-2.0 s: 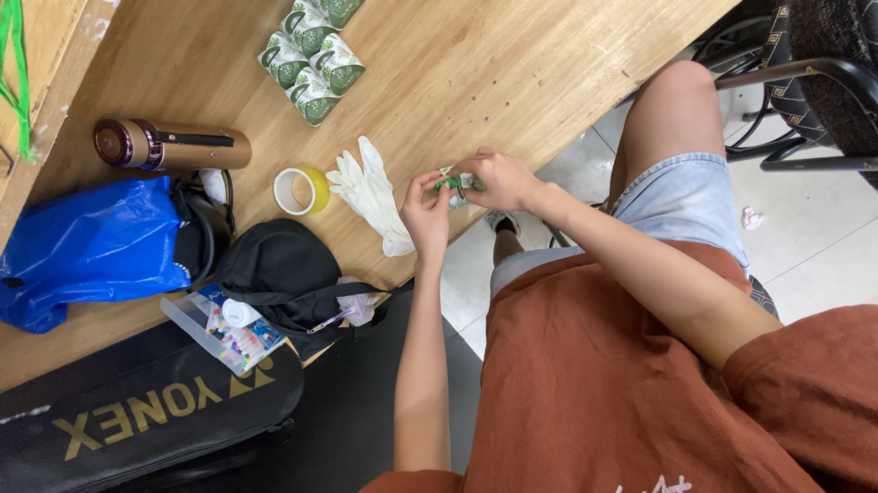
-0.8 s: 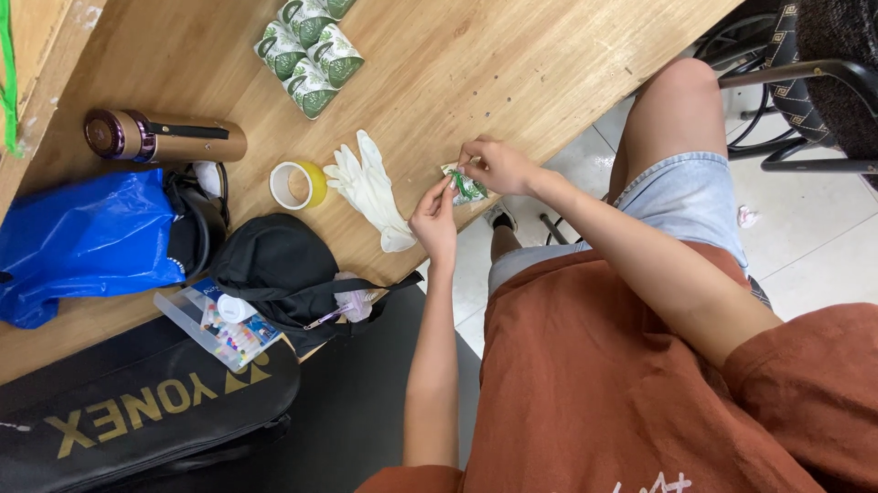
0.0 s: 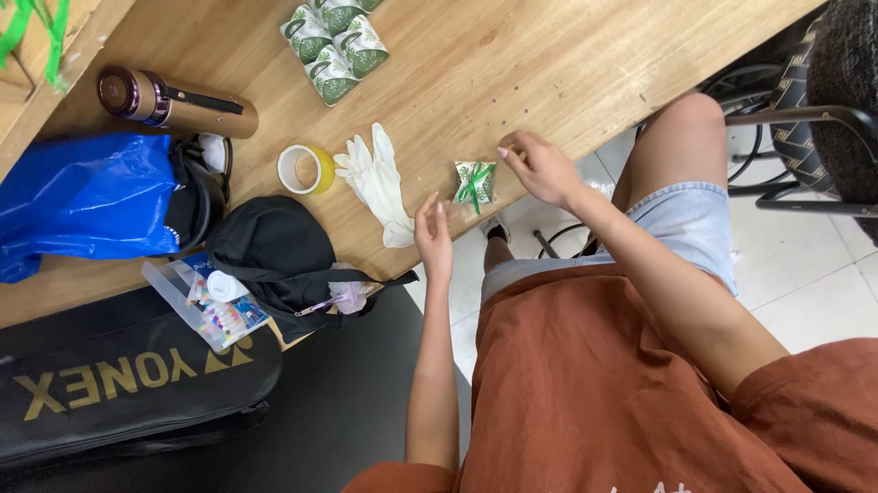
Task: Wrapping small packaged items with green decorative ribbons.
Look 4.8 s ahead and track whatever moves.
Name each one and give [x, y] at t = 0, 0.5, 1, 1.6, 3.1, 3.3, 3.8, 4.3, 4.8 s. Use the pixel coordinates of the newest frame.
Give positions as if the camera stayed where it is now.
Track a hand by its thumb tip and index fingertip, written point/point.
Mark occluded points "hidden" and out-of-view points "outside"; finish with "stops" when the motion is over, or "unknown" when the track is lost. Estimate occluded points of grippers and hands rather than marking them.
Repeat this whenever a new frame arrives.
green and white gift box with ribbon bow: [475, 182] [462, 181] [469, 173] [561, 84] [555, 39] stops
green ribbon strip: hidden hidden hidden hidden hidden hidden [447, 16] [587, 188] [571, 143]
left hand: [442, 208]/[437, 193] [463, 246]/[461, 235] [465, 254]/[467, 248] [470, 251]/[473, 245] outside outside [583, 77]/[565, 72] [574, 211]/[562, 211] [570, 217]/[559, 215]
right hand: [498, 155]/[505, 149] [458, 213]/[481, 178] [479, 176]/[485, 163] [576, 72]/[565, 59] [635, 193]/[627, 176] [642, 196]/[633, 179] [636, 161]/[602, 151] [606, 166]/[572, 181] [596, 153]/[583, 166]

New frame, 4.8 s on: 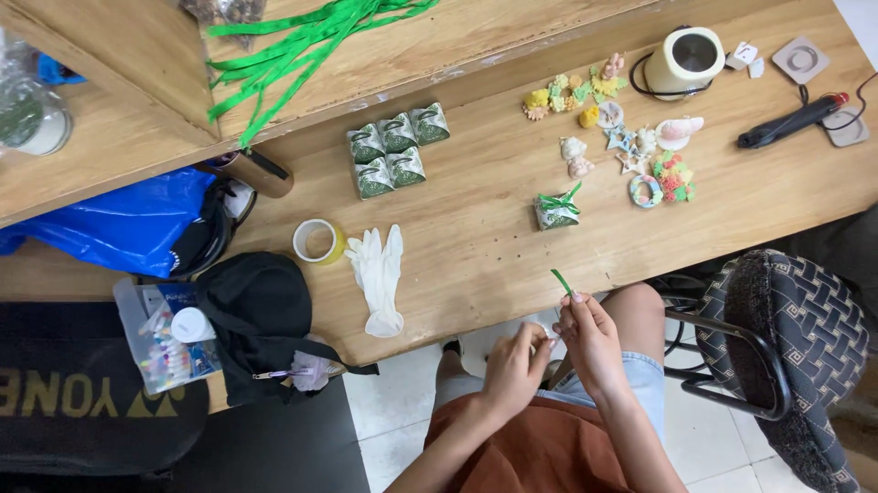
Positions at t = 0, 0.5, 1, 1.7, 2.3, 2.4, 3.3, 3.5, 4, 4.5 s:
green and white gift box: [406, 167] [416, 164] [445, 194] [470, 294] [473, 289] stops
green ribbon strip: [564, 285] [551, 300] [546, 299] [494, 313] [481, 291] stops
left hand: [552, 342]/[544, 338] [402, 180]/[401, 149] [430, 191]/[430, 182] [459, 296]/[462, 281] [467, 304]/[468, 283] [467, 302]/[470, 284] [470, 302]/[469, 283] [470, 303]/[468, 283] [469, 303]/[468, 284] [470, 302]/[467, 295]
right hand: [579, 299]/[567, 306] [568, 308]/[554, 316] [558, 311]/[547, 315] [503, 313]/[503, 318] [481, 294]/[483, 295] [480, 295]/[480, 292] [490, 294]/[496, 292] [494, 294]/[498, 292] [489, 286]/[492, 289] [481, 293]/[485, 293]

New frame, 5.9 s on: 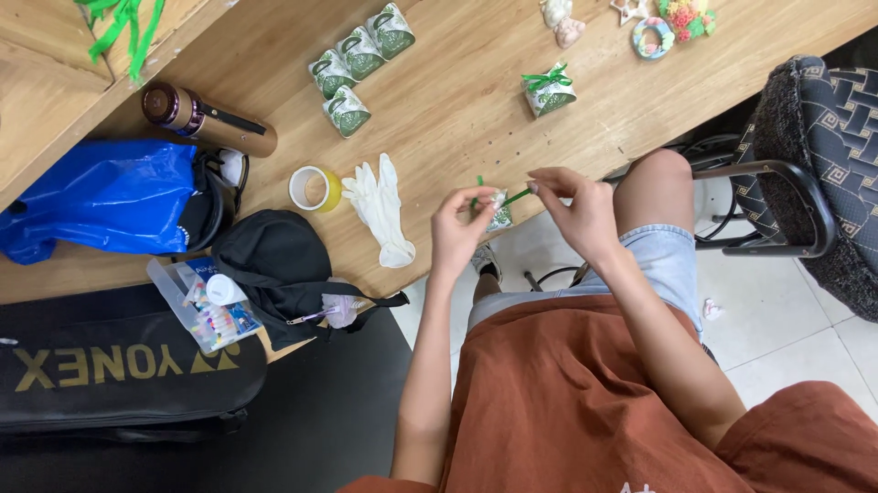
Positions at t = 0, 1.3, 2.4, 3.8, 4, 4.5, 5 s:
green and white gift box: [498, 212] [504, 222] [479, 180] [499, 210] [487, 214] [489, 214] [484, 220]
green ribbon strip: [508, 200] [493, 208] [476, 205] [498, 217] [492, 219] [493, 220] [486, 223]
left hand: [492, 206]/[490, 191] [486, 195]/[476, 193] [472, 202]/[476, 185] [492, 229]/[486, 210] [492, 231]/[485, 218] [492, 231]/[478, 221] [477, 233]/[471, 234]
right hand: [535, 186]/[537, 172] [511, 186]/[506, 186] [485, 198]/[486, 194] [504, 222]/[507, 197] [500, 221]/[501, 205] [505, 217]/[509, 209] [504, 225]/[505, 222]

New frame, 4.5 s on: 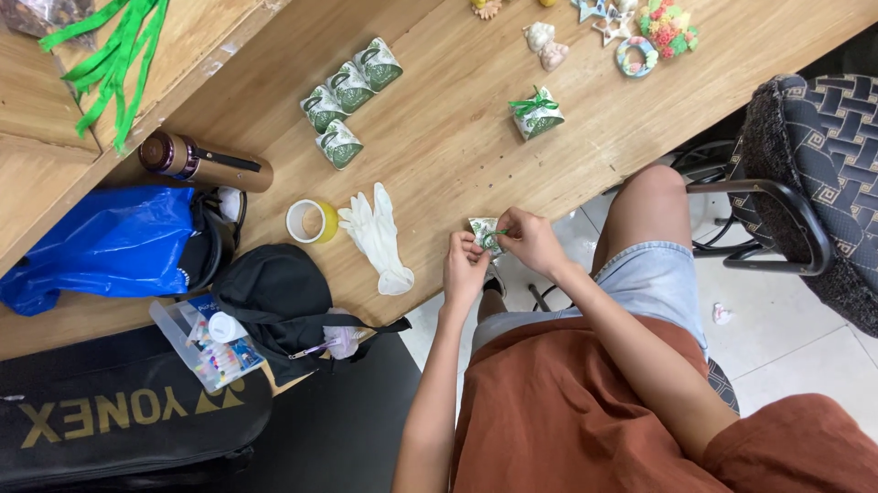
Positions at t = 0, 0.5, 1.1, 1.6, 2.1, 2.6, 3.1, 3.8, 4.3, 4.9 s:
green and white gift box: [484, 234] [480, 241] [482, 248] [481, 247] [482, 248] [483, 248] [480, 253] [484, 254] [482, 251] [488, 261]
green ribbon strip: [488, 240] [482, 243] [482, 246] [484, 249] [479, 243] [479, 244] [478, 247] [488, 256] [483, 260] [489, 255]
left hand: [488, 251]/[474, 241] [474, 253]/[468, 254] [465, 243]/[473, 236] [461, 241]/[469, 243] [469, 243]/[472, 233] [468, 245]/[463, 239] [467, 244]/[475, 236] [481, 253]/[483, 246] [478, 260]/[481, 251] [477, 252]/[475, 243]
right hand: [499, 236]/[503, 228] [499, 244]/[500, 241] [490, 244]/[487, 246] [492, 245]/[488, 239] [488, 243]/[482, 229] [490, 239]/[484, 234] [489, 242]/[484, 235] [483, 243]/[477, 235] [484, 246]/[485, 247] [487, 241]/[493, 240]

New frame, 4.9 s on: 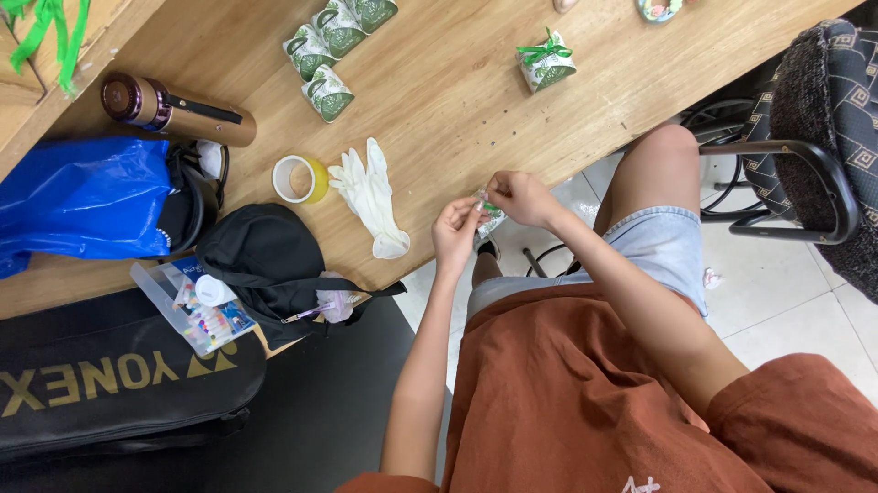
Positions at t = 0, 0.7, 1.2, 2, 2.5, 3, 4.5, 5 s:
green and white gift box: [488, 216] [487, 218] [481, 216] [474, 220] [475, 219] [473, 212] [478, 213] [463, 209]
green ribbon strip: [490, 210] [483, 208] [480, 203] [469, 208] [470, 210] [467, 204] [478, 208] [461, 204]
left hand: [476, 207]/[475, 197] [475, 203]/[476, 201] [470, 207]/[469, 201] [463, 208]/[458, 194] [461, 208]/[455, 195] [460, 208]/[459, 203] unknown
right hand: [488, 194]/[494, 194] [486, 194]/[491, 192] [488, 204]/[493, 192] [478, 219]/[474, 197] [475, 205]/[468, 196] [477, 205]/[475, 200] [496, 205]/[499, 199] [478, 222]/[456, 171]

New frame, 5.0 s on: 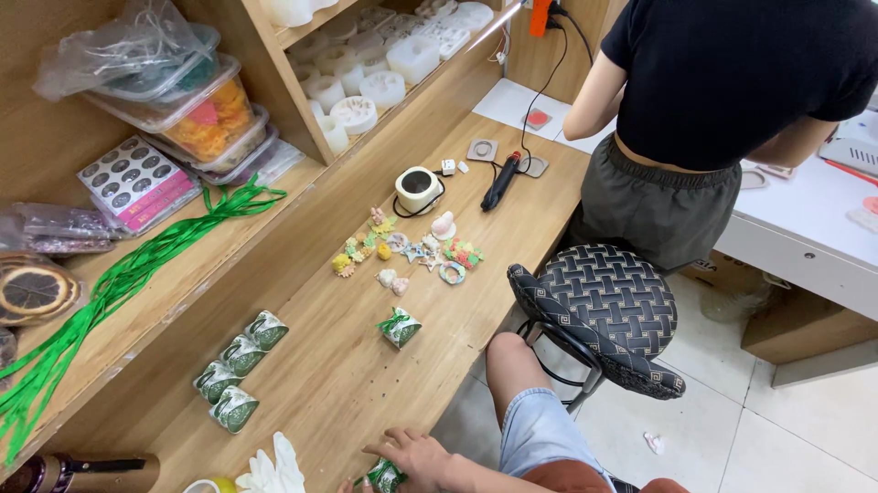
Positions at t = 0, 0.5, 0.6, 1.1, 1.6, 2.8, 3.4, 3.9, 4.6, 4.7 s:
green and white gift box: [384, 477] [401, 454] [407, 440] [446, 372] [436, 360] [408, 336] stops
green ribbon strip: [381, 472] [396, 452] [402, 435] [441, 367] [433, 356] [406, 332] stops
right hand: [401, 484]/[366, 445] [411, 481]/[388, 433] [414, 462]/[403, 416] [449, 396]/[443, 350] [438, 385]/[440, 340] [405, 355]/[406, 312] [431, 412]/[435, 372] [474, 411]/[466, 389] [485, 423]/[475, 407] [490, 421]/[480, 406]

